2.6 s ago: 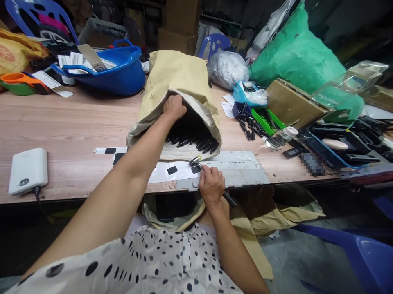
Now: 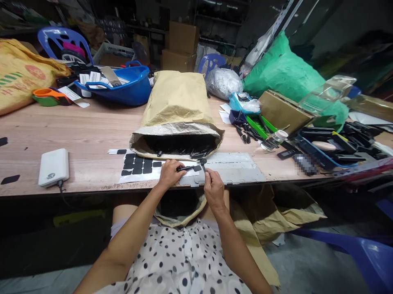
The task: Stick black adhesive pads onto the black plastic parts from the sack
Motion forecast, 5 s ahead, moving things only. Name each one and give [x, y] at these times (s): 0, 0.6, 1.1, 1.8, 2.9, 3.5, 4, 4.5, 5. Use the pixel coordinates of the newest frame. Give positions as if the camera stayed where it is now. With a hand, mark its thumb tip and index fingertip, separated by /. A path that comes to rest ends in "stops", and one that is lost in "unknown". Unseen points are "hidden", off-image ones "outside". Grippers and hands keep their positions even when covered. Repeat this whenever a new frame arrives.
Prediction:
small black-handled hammer: [208, 179] [204, 181] [202, 181] [212, 183] [210, 184] [208, 181] [205, 189] stops
black plastic part: [185, 168] [186, 169] [185, 169] [189, 181] hidden hidden hidden hidden hidden
black plastic part: hidden hidden hidden hidden [159, 153] [180, 167] [186, 171] stops
left hand: [184, 171]/[185, 169] [186, 172]/[188, 170] [186, 173]/[187, 170] [187, 186]/[186, 182] [161, 154]/[160, 152] [175, 170]/[176, 168] [187, 174]/[188, 172] stops
right hand: [207, 173]/[202, 169] [201, 176]/[195, 169] [199, 175]/[193, 169] [202, 172]/[200, 169] [200, 173]/[199, 169] [208, 181]/[208, 181] [207, 192]/[203, 186] [205, 193]/[201, 182] [200, 194]/[199, 184]

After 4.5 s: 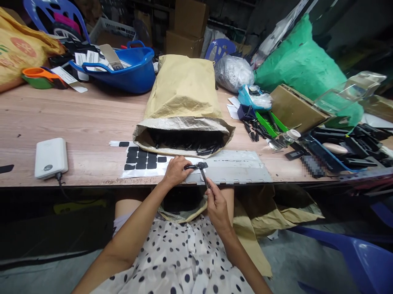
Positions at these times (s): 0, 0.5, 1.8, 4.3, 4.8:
black plastic part: hidden hidden hidden [192, 161] [180, 197]
left hand: [190, 169]/[191, 167] [190, 169]/[191, 167] [176, 181]/[176, 181] [190, 163]/[191, 163] [176, 199]/[178, 199]
right hand: [208, 189]/[204, 178] [202, 190]/[202, 180] [194, 197]/[195, 202] unknown

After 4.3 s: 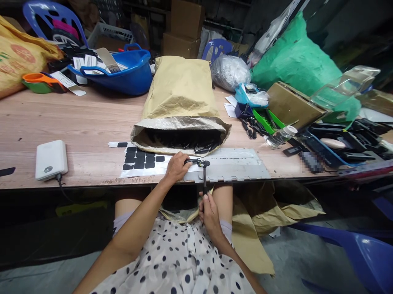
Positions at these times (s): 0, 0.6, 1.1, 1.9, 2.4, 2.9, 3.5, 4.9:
black plastic part: [191, 160] [180, 196] hidden hidden hidden hidden hidden hidden
left hand: [189, 162]/[190, 162] [176, 198]/[178, 199] [192, 173]/[193, 172] [188, 165]/[190, 162] [189, 165]/[191, 163] [190, 166]/[191, 163] [191, 163]/[191, 163] [153, 143]/[150, 142]

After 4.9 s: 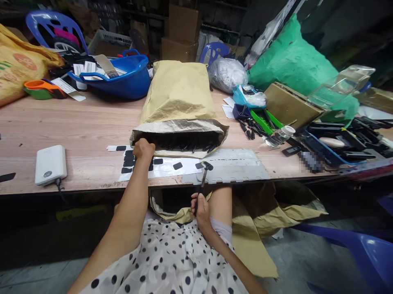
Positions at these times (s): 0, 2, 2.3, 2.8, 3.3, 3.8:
black plastic part: hidden [184, 166] [185, 167] [185, 197] hidden hidden
left hand: [153, 146]/[149, 144] [183, 169]/[185, 167] [184, 169]/[185, 166] [187, 196]/[188, 194] [183, 178]/[182, 183] [171, 138]/[168, 139]

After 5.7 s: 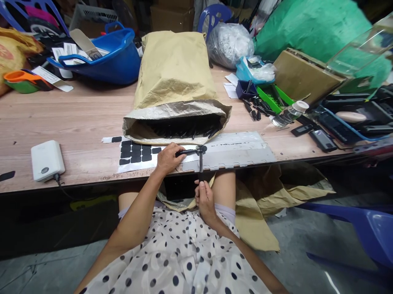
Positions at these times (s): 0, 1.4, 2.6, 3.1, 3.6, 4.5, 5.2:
black plastic part: hidden hidden [184, 153] [184, 153] [182, 153] [186, 184] hidden

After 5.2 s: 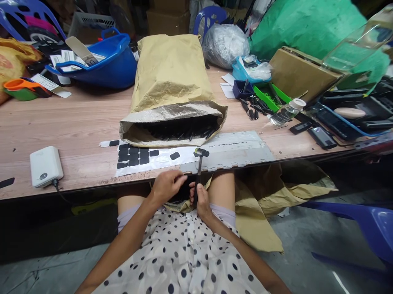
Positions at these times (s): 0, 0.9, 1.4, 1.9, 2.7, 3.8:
left hand: [183, 175]/[182, 179] [182, 155]/[183, 152] [182, 155]/[182, 152] [181, 155]/[183, 153] [182, 152]/[181, 153] [172, 143]/[173, 146]

